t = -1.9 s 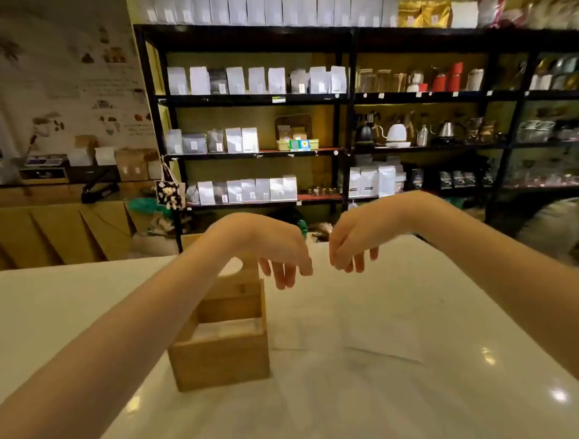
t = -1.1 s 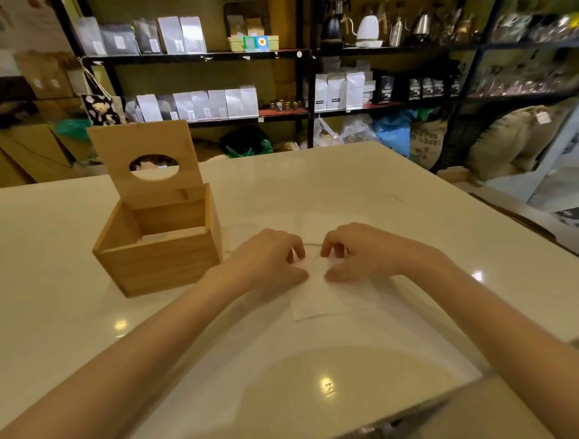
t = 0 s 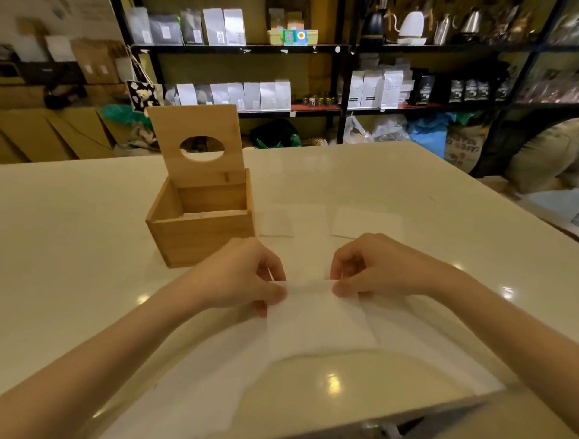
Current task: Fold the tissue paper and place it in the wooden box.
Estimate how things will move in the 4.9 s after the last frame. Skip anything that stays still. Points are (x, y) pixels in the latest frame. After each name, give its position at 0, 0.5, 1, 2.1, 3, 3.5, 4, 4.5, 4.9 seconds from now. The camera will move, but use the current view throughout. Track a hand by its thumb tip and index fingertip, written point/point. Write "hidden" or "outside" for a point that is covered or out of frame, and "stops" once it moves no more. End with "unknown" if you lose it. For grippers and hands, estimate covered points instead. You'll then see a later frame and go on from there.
white folded tissue: (318, 318) (318, 319) (318, 319) (322, 310) (311, 315) (309, 336) stops
white folded tissue: (292, 222) (292, 222) (292, 222) (292, 222) (292, 222) (292, 222) (292, 222) (300, 220) (314, 189)
left hand: (289, 290)/(288, 292) (287, 238)/(288, 213) (275, 249)/(273, 243) (283, 274)/(292, 281) (290, 281)/(286, 271) (312, 183)/(317, 181) (289, 205)/(293, 198) (289, 202)/(290, 199) (304, 162)/(304, 160)
right hand: (332, 291)/(333, 287) (322, 225)/(307, 214) (318, 236)/(304, 224) (344, 265)/(338, 269) (337, 280)/(340, 278) (336, 185)/(331, 189) (313, 206)/(313, 201) (317, 203)/(316, 203) (333, 165)/(332, 165)

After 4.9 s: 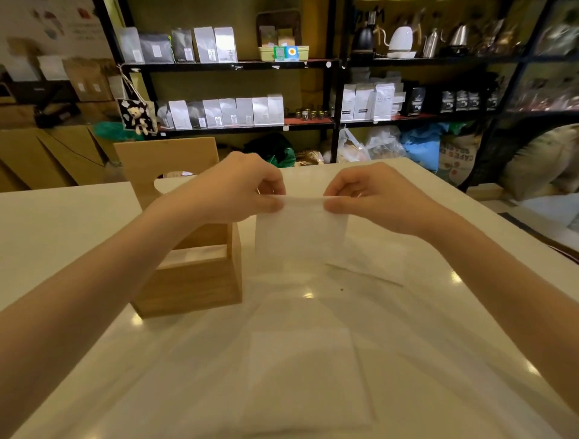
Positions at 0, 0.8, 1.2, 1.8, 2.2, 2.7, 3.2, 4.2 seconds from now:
white folded tissue: (300, 230) (303, 378) (304, 376) (302, 373) (302, 373) (302, 373) (302, 373) hidden
white folded tissue: (366, 262) (366, 262) (366, 262) (366, 262) (366, 262) (372, 261) (370, 249) (298, 385)
left hand: (289, 199)/(290, 194) (270, 338)/(276, 337) (270, 336)/(269, 334) (329, 269)/(318, 264) (352, 221)/(350, 213) (350, 271)/(354, 261) (345, 251)/(349, 252) (269, 341)/(275, 339)
right hand: (321, 200)/(320, 201) (326, 338)/(323, 341) (329, 337)/(328, 343) (358, 281)/(355, 275) (394, 234)/(389, 226) (382, 277)/(378, 268) (387, 252)/(385, 257) (326, 335)/(320, 342)

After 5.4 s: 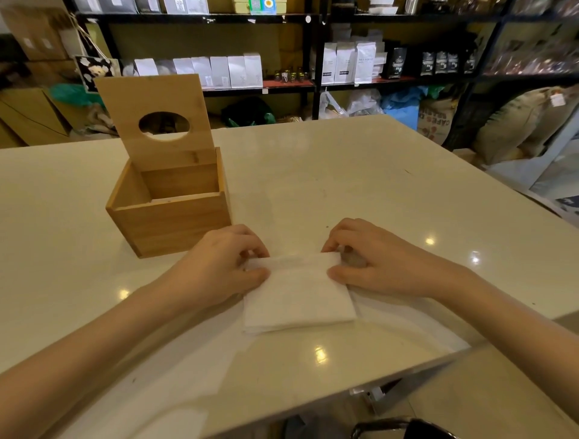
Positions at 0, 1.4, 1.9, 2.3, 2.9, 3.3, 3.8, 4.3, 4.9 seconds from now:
white folded tissue: (298, 291) (172, 175) (169, 179) (179, 191) (125, 128) (172, 184) (180, 196) (180, 197) (186, 201)
left hand: (272, 265)/(275, 255) (133, 152)/(130, 152) (149, 155)/(145, 162) (158, 175)/(157, 180) (91, 108)/(117, 117) (152, 169)/(149, 171) (160, 181)/(157, 186) (160, 180)/(158, 187) (139, 214)/(154, 199)
right hand: (326, 269)/(317, 258) (200, 150)/(206, 150) (199, 162)/(202, 163) (201, 167)/(202, 172) (162, 105)/(174, 112) (194, 160)/(196, 160) (204, 175)/(210, 183) (205, 175)/(214, 175) (221, 197)/(214, 194)

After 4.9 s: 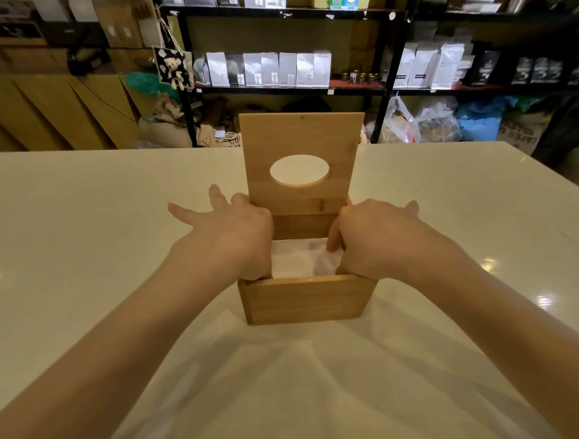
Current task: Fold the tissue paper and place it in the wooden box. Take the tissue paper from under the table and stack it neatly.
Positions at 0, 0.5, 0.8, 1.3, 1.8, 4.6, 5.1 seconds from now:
stack of white tissues: hidden hidden hidden hidden hidden (313, 430) outside
left hand: (246, 264)/(257, 241) (293, 258)/(273, 245) (289, 259)/(268, 235) (308, 244)/(280, 184) (299, 332)/(271, 238) unknown
right hand: (345, 256)/(330, 246) (299, 259)/(315, 247) (309, 259)/(327, 240) (345, 223)/(358, 171) (368, 307)/(386, 231) (323, 430)/(314, 394) unknown

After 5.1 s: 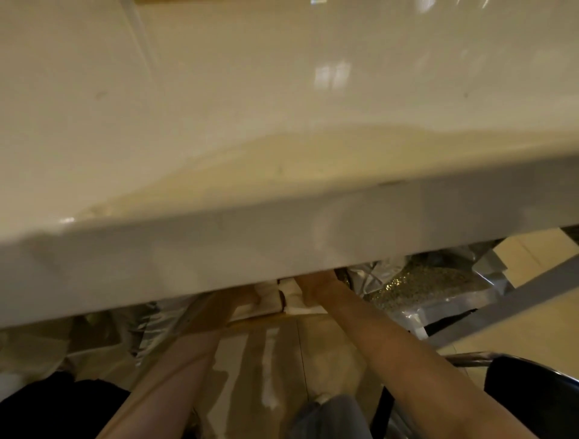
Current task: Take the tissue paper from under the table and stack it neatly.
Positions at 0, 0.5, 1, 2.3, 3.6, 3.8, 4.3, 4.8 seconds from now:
stack of white tissues: hidden (263, 306) outside outside outside stops
stack of white tissues: (301, 301) (305, 306) (444, 438) outside (442, 3) outside outside outside

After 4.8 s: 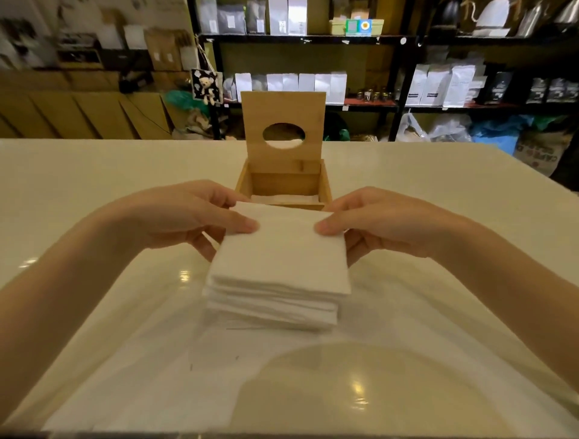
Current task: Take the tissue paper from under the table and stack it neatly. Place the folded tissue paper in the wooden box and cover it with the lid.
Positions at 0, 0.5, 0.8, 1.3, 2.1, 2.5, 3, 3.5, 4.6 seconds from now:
stack of white tissues: (270, 319) (270, 319) (270, 319) (269, 331) (273, 337) (272, 263) (270, 183) (278, 198) (281, 207)
stack of white tissues: (281, 255) (278, 277) (278, 277) (279, 284) (283, 292) (288, 217) (283, 162) (287, 179) (285, 198)
left hand: (261, 232)/(273, 230) (257, 262)/(258, 252) (250, 260)/(238, 251) (251, 291)/(251, 253) (246, 300)/(263, 261) (242, 195)/(266, 196) (271, 141)/(262, 166) (263, 161)/(257, 159) (269, 186)/(252, 196)
right hand: (312, 229)/(305, 235) (297, 254)/(303, 252) (303, 266)/(316, 254) (297, 289)/(296, 247) (303, 289)/(301, 273) (316, 205)/(320, 197) (304, 149)/(313, 158) (306, 165)/(311, 170) (300, 173)/(313, 185)

